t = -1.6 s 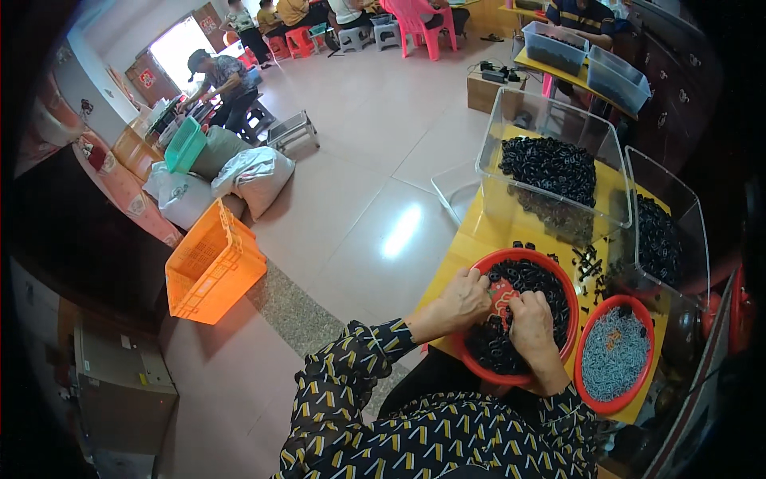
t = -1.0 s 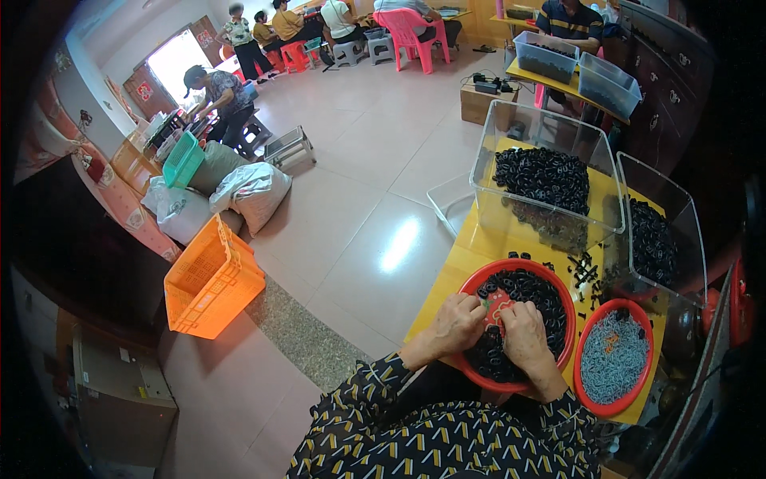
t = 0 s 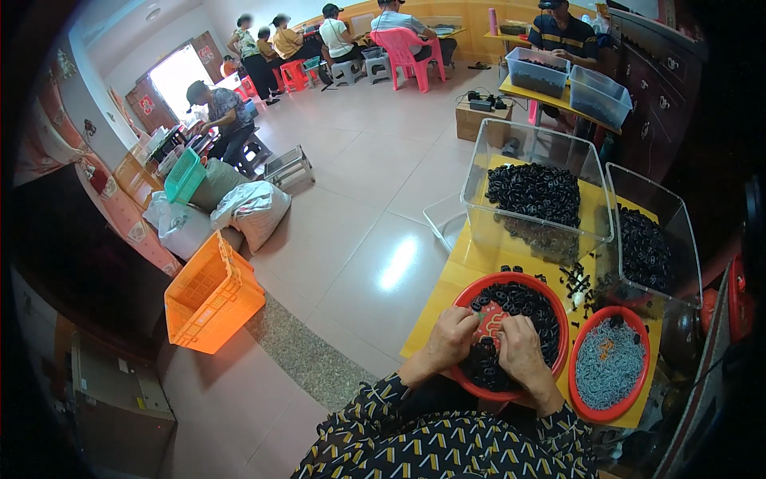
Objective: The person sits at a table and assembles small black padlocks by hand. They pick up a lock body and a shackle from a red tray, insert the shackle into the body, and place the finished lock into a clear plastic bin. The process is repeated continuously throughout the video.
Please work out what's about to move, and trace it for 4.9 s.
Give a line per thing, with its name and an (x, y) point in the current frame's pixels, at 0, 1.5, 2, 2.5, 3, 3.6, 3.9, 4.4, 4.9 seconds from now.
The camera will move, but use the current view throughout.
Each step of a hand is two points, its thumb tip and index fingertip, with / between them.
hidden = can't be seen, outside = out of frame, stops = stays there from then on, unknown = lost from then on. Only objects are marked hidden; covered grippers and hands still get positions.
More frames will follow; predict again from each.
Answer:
small black lock shackle: hidden (502, 345) (491, 341) (494, 330) (501, 348) (502, 356) (501, 357) (509, 352) (530, 353)
left hand: (475, 327)/(477, 321) (482, 339)/(485, 343) (487, 345)/(486, 345) (475, 333)/(476, 337) (488, 347)/(491, 352) (494, 350)/(496, 357) (496, 354)/(496, 359) (502, 354)/(503, 355) (503, 314)/(503, 307)
right hand: (503, 335)/(505, 331) (506, 352)/(504, 346) (495, 347)/(491, 347) (500, 330)/(503, 327) (506, 352)/(506, 346) (505, 360)/(505, 353) (506, 361)/(506, 356) (511, 355)/(510, 352) (531, 356)/(530, 352)

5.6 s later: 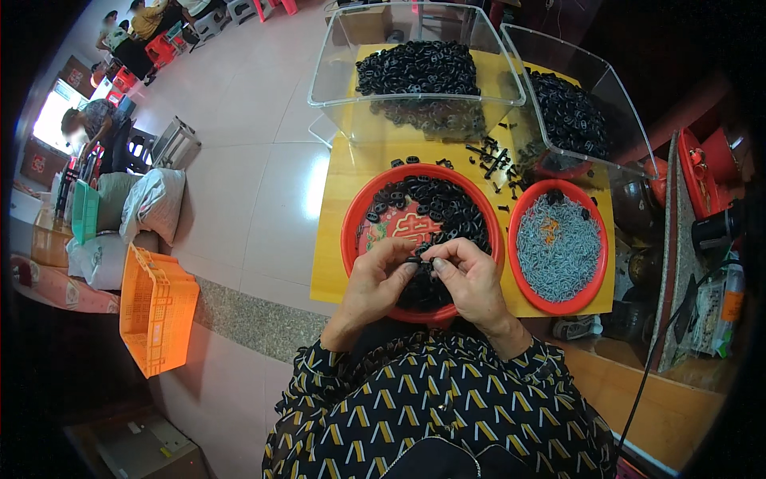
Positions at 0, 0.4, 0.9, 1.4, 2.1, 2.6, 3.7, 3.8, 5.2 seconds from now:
small black lock body: (413, 259) (404, 264) (408, 267) (406, 268) (413, 272) (413, 274) stops
left hand: (413, 265)/(415, 252) (403, 270)/(402, 258) (411, 276)/(409, 261) (407, 277)/(403, 257) (411, 284)/(409, 262) (413, 286)/(411, 264) stops
right hand: (437, 261)/(432, 256) (433, 260)/(428, 258) (434, 254)/(430, 254) (437, 265)/(436, 264) (429, 273)/(431, 270) (430, 276)/(433, 272) (424, 278)/(424, 274) (424, 278)/(424, 274) (433, 274)/(426, 280)

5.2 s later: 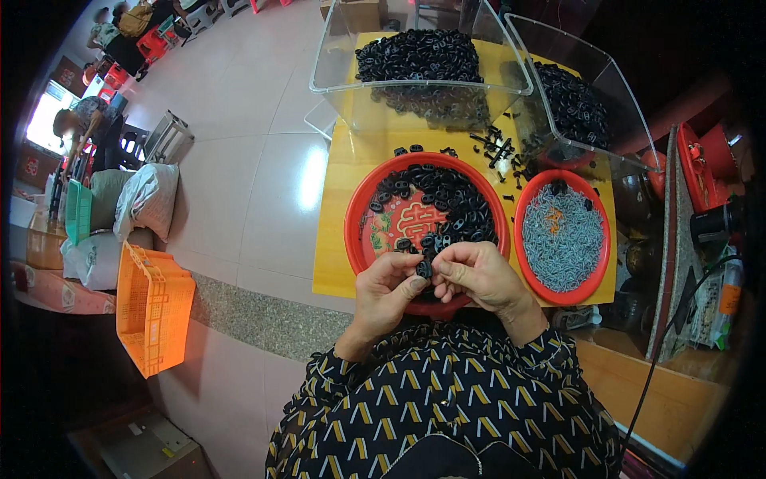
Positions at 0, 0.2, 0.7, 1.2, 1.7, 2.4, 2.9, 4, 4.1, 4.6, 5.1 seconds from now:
small black lock shackle: hidden hidden hidden hidden hidden (440, 246) (446, 249) (424, 264) stops
left hand: (421, 280)/(419, 259) (423, 283)/(420, 262) (391, 276)/(385, 259) (372, 264)/(376, 250) (395, 242)/(401, 238) (398, 239)/(402, 236) (395, 240)/(399, 233) (406, 261)/(405, 251) (407, 262)/(405, 251) (409, 264)/(406, 254) (411, 266)/(407, 255)
right hand: (441, 265)/(433, 271) (435, 274)/(432, 280) (562, 124)/(549, 126) (442, 235)/(439, 231) (434, 236)/(433, 230) (450, 248)/(454, 242) (449, 253)/(446, 246) (428, 271)/(427, 259) (427, 271)/(426, 261) (426, 272)/(428, 263) (426, 272)/(429, 266)

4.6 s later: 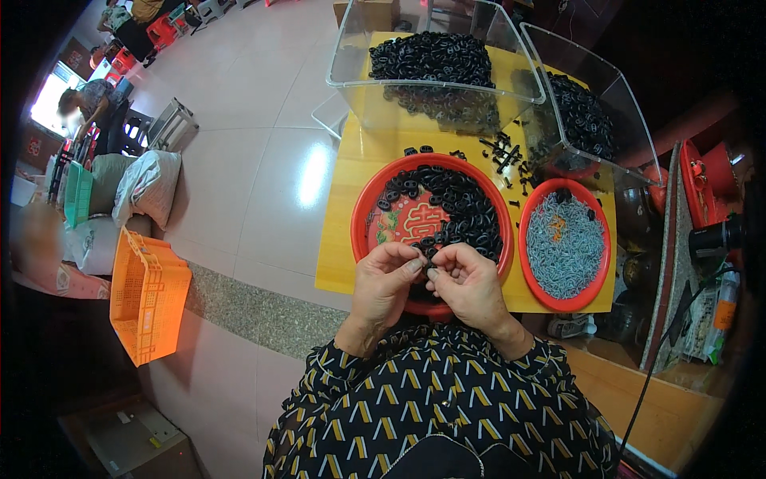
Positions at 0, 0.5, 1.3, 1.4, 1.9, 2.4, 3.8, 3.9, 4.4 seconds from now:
small black lock shackle: (429, 266) (430, 268) (438, 266) (439, 266) (449, 252) (458, 253) (437, 259) stops
left hand: (416, 263)/(413, 252) (418, 265)/(414, 254) (431, 268)/(433, 262) (432, 268)/(434, 265) (423, 245)/(424, 236) (388, 232)/(385, 205) (408, 265)/(413, 248) (409, 267)/(413, 249) (418, 274)/(420, 255)
right hand: (432, 272)/(434, 264) (432, 272)/(435, 266) (440, 270)/(441, 266) (442, 270)/(442, 266) (452, 256)/(452, 251) (459, 256)/(458, 248) (441, 262)/(438, 257) (440, 264)/(440, 260) (436, 265)/(439, 264)

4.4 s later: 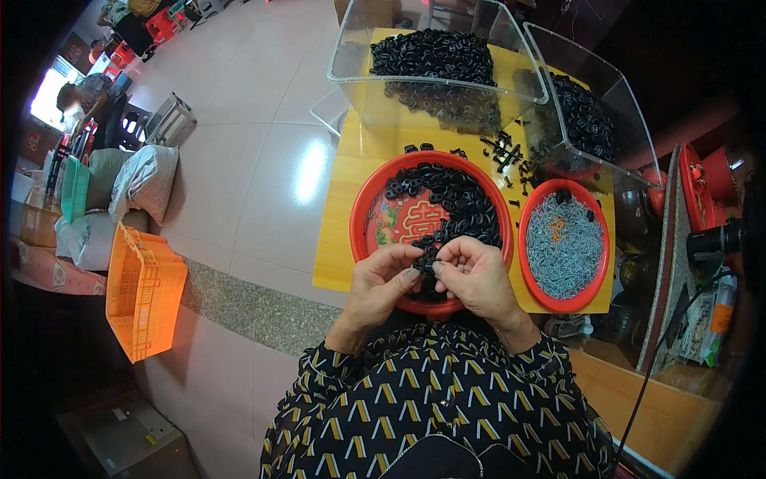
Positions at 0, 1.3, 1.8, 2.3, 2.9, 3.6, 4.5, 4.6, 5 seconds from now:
small black lock body: (420, 262) (427, 273) (421, 265) (435, 270) hidden hidden hidden hidden hidden
left hand: (417, 273)/(419, 253) (424, 279)/(431, 263) (416, 274)/(418, 252) (423, 285)/(423, 256) (382, 232)/(376, 221) (379, 229)/(377, 219) (386, 261)/(390, 254) (388, 262)/(393, 254) (385, 255)/(388, 248)
right hand: (435, 264)/(438, 263) (436, 272)/(434, 266) (444, 252)/(433, 256) (443, 266)/(443, 270) (498, 205)/(491, 208) (451, 247)/(447, 244) (467, 230)/(461, 223) (474, 214)/(469, 206) (469, 210)/(467, 205)

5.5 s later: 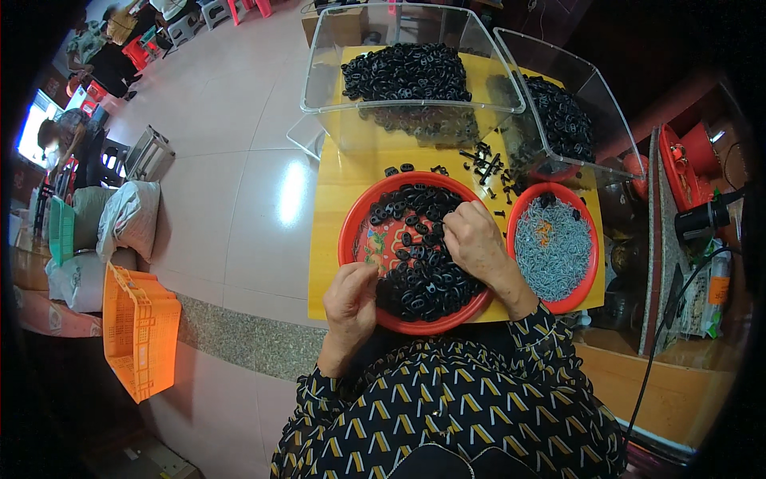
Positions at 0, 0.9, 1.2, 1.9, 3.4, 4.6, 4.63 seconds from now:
small black lock shackle: hidden (425, 288) (430, 286) (424, 297) (435, 295) (447, 274) (445, 274)
left hand: (373, 278)/(374, 270) (401, 293)/(400, 285) (401, 293)/(402, 286) (407, 297)/(403, 285) (428, 300)/(428, 302) (399, 253)/(401, 240) (400, 258)/(402, 245)
right hand: (452, 229)/(452, 229) (431, 292)/(428, 283) (434, 289)/(428, 287) (428, 301)/(424, 296) (440, 296)/(437, 296) (451, 277)/(447, 273) (449, 277)/(445, 273)

